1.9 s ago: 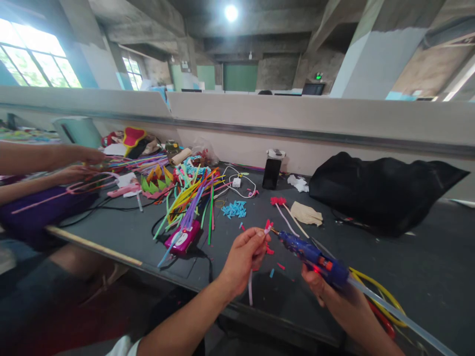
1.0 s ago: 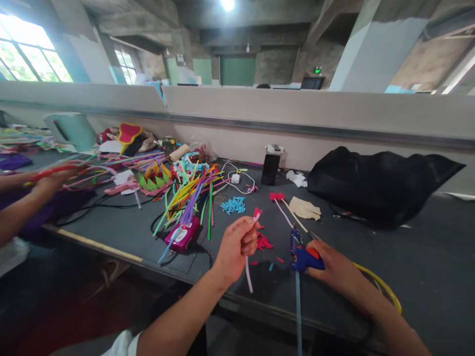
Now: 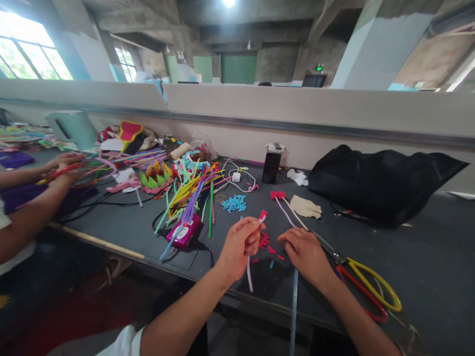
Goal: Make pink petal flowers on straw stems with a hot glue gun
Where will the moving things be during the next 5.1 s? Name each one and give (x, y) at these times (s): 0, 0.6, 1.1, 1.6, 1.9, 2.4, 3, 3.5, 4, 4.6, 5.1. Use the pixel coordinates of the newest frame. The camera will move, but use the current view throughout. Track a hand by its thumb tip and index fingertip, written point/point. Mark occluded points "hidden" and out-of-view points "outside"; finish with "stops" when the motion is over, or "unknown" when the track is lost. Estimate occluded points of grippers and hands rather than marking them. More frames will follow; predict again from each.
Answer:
pale straw stem with pink petal flower: (250, 248) (252, 250) (257, 254) (258, 254) (258, 254) (258, 254) (259, 255) (259, 255) (257, 253) (260, 255) (261, 256)
small pink petal piece: hidden (274, 239) (284, 233) (283, 234) (283, 234) (283, 234) (283, 235) (283, 234) (276, 226) (283, 233) (284, 236)
left hand: (261, 222)/(263, 229) (264, 224)/(266, 232) (273, 229)/(272, 238) (277, 234)/(275, 243) (277, 234)/(276, 243) (278, 235)/(277, 243) (279, 237)/(276, 244) (278, 238)/(277, 245) (272, 230)/(271, 236) (280, 235)/(277, 243) (282, 237)/(278, 245)
right hand: (287, 243)/(278, 244) (280, 238)/(275, 240) (292, 234)/(295, 226) (289, 236)/(292, 230) (290, 236)/(293, 232) (290, 236)/(293, 234) (289, 237)/(293, 235) (289, 237)/(293, 233) (298, 236)/(297, 230) (290, 237)/(286, 234) (292, 238)/(289, 242)

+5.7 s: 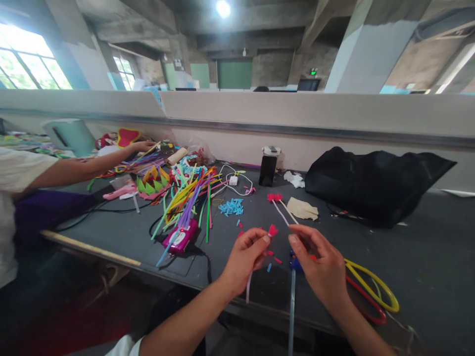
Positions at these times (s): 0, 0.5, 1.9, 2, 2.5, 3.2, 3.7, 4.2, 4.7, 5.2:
blue hot glue gun: (296, 259) (296, 256) (323, 244) (314, 250) (304, 253) (303, 253) (303, 254) (301, 253) (301, 261) (298, 255)
pale straw stem with pink petal flower: (255, 258) (250, 259) (249, 260) (249, 260) (250, 263) (250, 262) (250, 262) (250, 262) (247, 257) (239, 253)
left hand: (272, 236)/(270, 242) (261, 227)/(265, 235) (256, 227)/(261, 235) (257, 227)/(261, 235) (259, 228)/(264, 236) (259, 229)/(265, 237) (259, 229)/(265, 236) (259, 229)/(264, 238) (254, 225)/(258, 232) (245, 221)/(248, 226)
right hand: (292, 239)/(291, 231) (302, 253)/(303, 242) (322, 259)/(312, 251) (310, 264)/(304, 249) (300, 273)/(297, 264) (298, 274)/(296, 268) (297, 275)/(299, 267) (294, 272)/(294, 268) (293, 268)/(299, 262) (305, 266)/(300, 255)

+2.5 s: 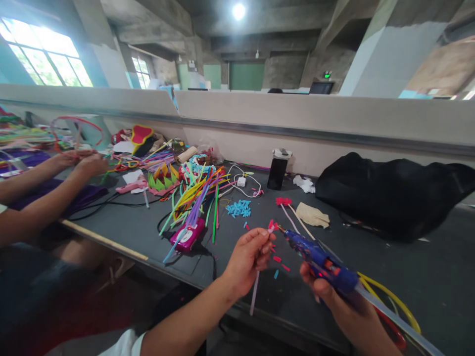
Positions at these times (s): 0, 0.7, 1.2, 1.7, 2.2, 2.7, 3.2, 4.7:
blue hot glue gun: (321, 262) (318, 262) (317, 263) (316, 263) (316, 270) (308, 263) (305, 268) (305, 268)
pale straw stem with pink petal flower: (259, 267) (259, 267) (259, 266) (259, 266) (256, 261) (248, 256) (253, 258) (260, 261)
left hand: (270, 232)/(274, 240) (270, 232)/(275, 241) (270, 232)/(275, 241) (270, 232)/(275, 242) (265, 228)/(269, 236) (255, 223)/(258, 229) (263, 226)/(267, 233) (272, 229)/(274, 234)
right hand: (312, 283)/(308, 272) (309, 283)/(307, 277) (308, 285)/(309, 276) (305, 281)/(305, 276) (303, 276)/(311, 271) (314, 275)/(309, 263) (285, 254)/(282, 252) (280, 245)/(276, 246)

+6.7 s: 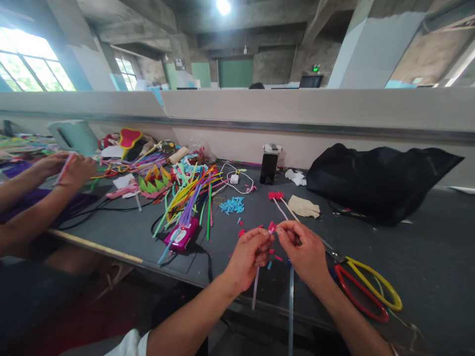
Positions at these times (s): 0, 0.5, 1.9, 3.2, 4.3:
pale straw stem with pink petal flower: (258, 263) (258, 263) (261, 265) (249, 256) (254, 260)
small pink petal piece: hidden hidden hidden (267, 242) (278, 228)
left hand: (271, 232)/(271, 240) (272, 235)/(271, 242) (268, 235)/(266, 244) (256, 223)/(257, 229) (268, 232)/(267, 238)
right hand: (279, 230)/(277, 233) (279, 230)/(277, 234) (280, 233)/(276, 231) (272, 244)/(270, 247) (286, 232)/(285, 226)

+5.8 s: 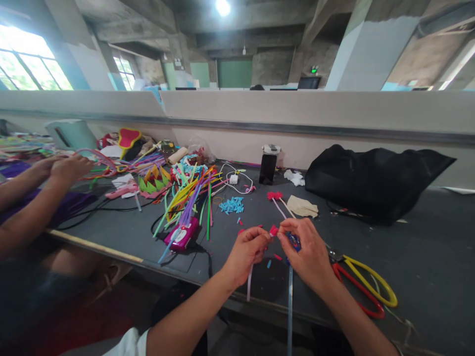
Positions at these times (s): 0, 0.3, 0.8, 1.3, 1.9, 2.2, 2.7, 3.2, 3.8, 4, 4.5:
blue hot glue gun: (295, 246) (295, 246) (295, 246) (295, 246) (295, 246) (295, 246) (295, 246) (301, 257) (329, 238) (331, 221) (299, 222)
pale straw stem with pink petal flower: (253, 257) (253, 257) (254, 255) (257, 252) (252, 241) (256, 231) (256, 220) (254, 226) (249, 227) stops
left hand: (274, 235)/(270, 242) (273, 235)/(270, 242) (269, 231)/(267, 238) (269, 235)/(268, 238) (259, 223)/(258, 228) (265, 206)/(267, 210) (259, 195)/(265, 201) (255, 196)/(261, 204) (253, 199)/(256, 203) (253, 200)/(257, 204) (255, 203)/(253, 206)
right hand: (282, 232)/(281, 229) (282, 232)/(281, 228) (281, 235)/(284, 222) (290, 236)/(292, 226) (300, 235)/(298, 228) (303, 237)/(301, 231) (302, 237)/(300, 233) (304, 269)/(303, 253) (320, 252)/(313, 248) (319, 234)/(306, 228) (290, 236)/(280, 231)

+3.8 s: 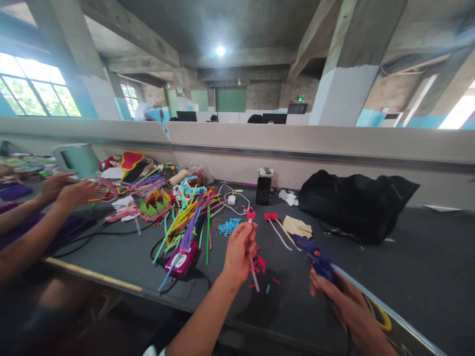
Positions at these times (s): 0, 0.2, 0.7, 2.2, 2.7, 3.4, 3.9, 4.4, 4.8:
blue hot glue gun: (319, 262) (317, 248) (292, 248) (285, 248) stops
pale straw stem with pink petal flower: (250, 251) (249, 254) (250, 254) (253, 259) stops
right hand: (315, 275)/(309, 271) (312, 258)/(301, 251) (287, 260)/(278, 255) (282, 259)/(275, 262) (282, 258)/(275, 262) (282, 258)/(278, 265) (283, 257)/(280, 267) (283, 258)/(281, 270) (283, 258)/(282, 271)

